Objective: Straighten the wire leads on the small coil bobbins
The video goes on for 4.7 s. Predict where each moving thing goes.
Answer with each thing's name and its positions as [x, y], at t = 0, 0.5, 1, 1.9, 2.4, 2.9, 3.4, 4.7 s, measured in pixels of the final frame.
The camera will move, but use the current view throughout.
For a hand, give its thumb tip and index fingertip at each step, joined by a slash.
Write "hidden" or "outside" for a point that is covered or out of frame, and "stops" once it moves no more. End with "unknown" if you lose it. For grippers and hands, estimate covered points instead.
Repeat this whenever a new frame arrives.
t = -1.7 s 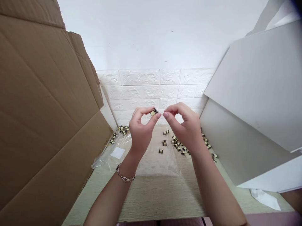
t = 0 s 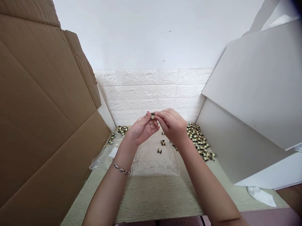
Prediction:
left hand: [149, 111]/[156, 116] [153, 114]/[161, 116] [156, 115]/[161, 120] [156, 115]/[161, 115] [156, 115]/[162, 116] [150, 112]/[158, 114] [153, 113]/[159, 114] [153, 113]/[158, 117]
right hand: [158, 118]/[154, 117] [160, 117]/[157, 117] [161, 118]/[156, 117] [160, 118]/[155, 118] [160, 117]/[156, 120] [163, 119]/[158, 116] [163, 116]/[161, 118] [161, 117]/[157, 115]

